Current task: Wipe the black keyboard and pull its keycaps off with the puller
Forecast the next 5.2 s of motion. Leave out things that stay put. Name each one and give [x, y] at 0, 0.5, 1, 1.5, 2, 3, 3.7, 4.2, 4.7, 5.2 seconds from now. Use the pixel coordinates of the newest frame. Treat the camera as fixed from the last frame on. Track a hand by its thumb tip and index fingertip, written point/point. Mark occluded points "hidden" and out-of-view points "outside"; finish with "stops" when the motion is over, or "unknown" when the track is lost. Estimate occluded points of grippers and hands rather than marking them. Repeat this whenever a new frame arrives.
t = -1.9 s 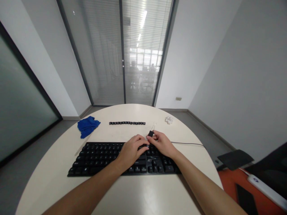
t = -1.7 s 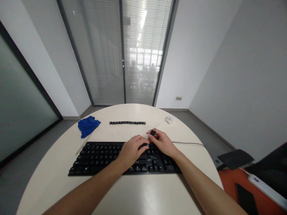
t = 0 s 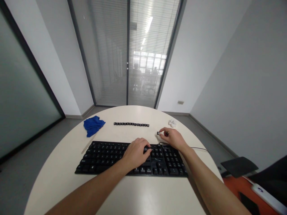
black wire keycap puller: [165, 134] [157, 126] [156, 126] [159, 123] [171, 135] [161, 138] [165, 132] [157, 137] [158, 136] [158, 135]
black keycap: [158, 133] [152, 127] stops
black keycap: hidden hidden hidden hidden hidden hidden [158, 140] [150, 144] stops
left hand: [150, 149]/[150, 148] [149, 149]/[150, 148] [150, 149]/[150, 147] [151, 150]/[151, 147] [152, 151]/[153, 148] [152, 151]/[154, 148] [152, 147]/[151, 144] stops
right hand: [160, 134]/[160, 133] [154, 128]/[154, 126] [153, 127]/[152, 124] [155, 124]/[156, 121] [166, 134]/[166, 132] [159, 142]/[159, 142] [161, 134]/[159, 137] [153, 140]/[150, 141] stops

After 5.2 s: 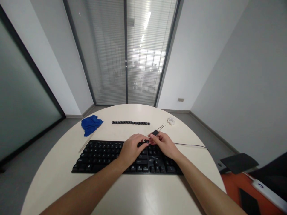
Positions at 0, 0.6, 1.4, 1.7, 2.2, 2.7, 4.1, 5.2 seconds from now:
black keyboard: [130, 157] [130, 157] [130, 157] [130, 157] [130, 157] [130, 157] [156, 159] [171, 158]
black wire keycap puller: [155, 133] [158, 134] [157, 138] [164, 129] [156, 123] [155, 124] [181, 148] [123, 135]
black keycap: [147, 142] [146, 140] [149, 139] [158, 128] [153, 124] [151, 124] stops
left hand: [147, 144]/[149, 140] [147, 142]/[146, 141] [149, 146]/[147, 143] [150, 149]/[148, 147] [148, 149]/[148, 149] [148, 149]/[147, 149] [144, 160]/[140, 142] [124, 136]/[124, 136]
right hand: [150, 136]/[148, 138] [153, 135]/[151, 134] [152, 140]/[147, 137] [159, 129]/[158, 127] [156, 125]/[154, 124] [154, 125]/[152, 123] [181, 149]/[175, 145] [121, 141]/[122, 142]

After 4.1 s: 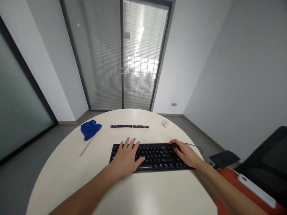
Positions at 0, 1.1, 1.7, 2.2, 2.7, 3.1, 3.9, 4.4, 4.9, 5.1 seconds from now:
black keyboard: [153, 156] [168, 156] stops
black wire keycap puller: [174, 146] [123, 136] [124, 139] [125, 141] [126, 139] [126, 138] [132, 131] [134, 130] stops
black keycap: hidden hidden hidden hidden hidden hidden [126, 138] [127, 136] [128, 135] [121, 130]
left hand: [143, 158]/[139, 143] [124, 137]/[124, 137] [123, 141]/[123, 140] [120, 151]/[121, 147] [122, 151]/[123, 147] [123, 151]/[122, 147] [126, 142]/[127, 139] [126, 138]/[129, 136] [128, 138]/[129, 136] [122, 133]/[124, 129]
right hand: [174, 147]/[169, 144] [122, 141]/[122, 143] [122, 145]/[123, 146] [121, 145]/[121, 147] [122, 142]/[123, 145] [123, 140]/[124, 144] [127, 134]/[126, 136] [130, 132]/[129, 134] [130, 130]/[130, 133] [131, 131]/[130, 129]

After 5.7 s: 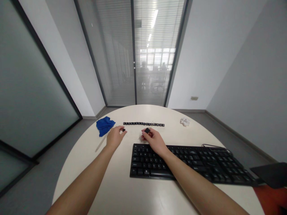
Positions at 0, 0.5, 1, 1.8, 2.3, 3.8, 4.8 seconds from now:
black wire keycap puller: [147, 131] [147, 130] [147, 131] [147, 135] [142, 140] [148, 133] [150, 133]
black keycap: hidden hidden hidden hidden hidden [143, 142] [123, 127]
left hand: [125, 131]/[124, 128] [124, 129]/[123, 127] [124, 127]/[122, 125] [128, 129]/[127, 130] [136, 147]/[138, 144] [142, 144]/[144, 140] [128, 127]/[129, 124]
right hand: [143, 132]/[142, 132] [142, 132]/[142, 132] [142, 131]/[142, 134] [143, 137]/[141, 140] [139, 143]/[140, 148] [145, 135]/[144, 141] [146, 135]/[146, 138]

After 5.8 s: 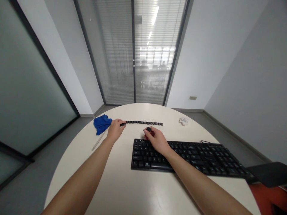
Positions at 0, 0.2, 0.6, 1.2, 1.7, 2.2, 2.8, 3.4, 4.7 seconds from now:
black wire keycap puller: [148, 129] [149, 129] [149, 129] [146, 132] [150, 133] [146, 137] [152, 130] stops
black keycap: hidden hidden hidden hidden hidden hidden [145, 139] [146, 138] [127, 124]
left hand: [125, 126]/[126, 123] [124, 125]/[126, 123] [124, 125]/[126, 123] [125, 124]/[127, 122] [140, 141]/[144, 138] [139, 143]/[144, 140] [145, 142]/[147, 137] [145, 141]/[147, 138] [128, 124]/[129, 123]
right hand: [145, 130]/[144, 134] [145, 130]/[145, 134] [145, 130]/[145, 134] [143, 133]/[144, 140] [145, 136]/[146, 140] [143, 140]/[145, 143] [148, 131]/[148, 135] [149, 130]/[149, 135] [149, 132]/[150, 137]

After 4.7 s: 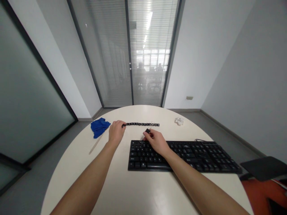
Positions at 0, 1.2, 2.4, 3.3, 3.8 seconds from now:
black wire keycap puller: [148, 131] [147, 131] [147, 131] [147, 137] [145, 139]
left hand: [125, 126]/[126, 124] [121, 127]/[123, 124] [122, 127]/[125, 124] [140, 145]/[143, 141] [142, 147]/[143, 144]
right hand: [144, 132]/[146, 138] [144, 132]/[145, 138] [144, 132]/[145, 138] [144, 141]/[147, 144] [143, 142]/[147, 145]

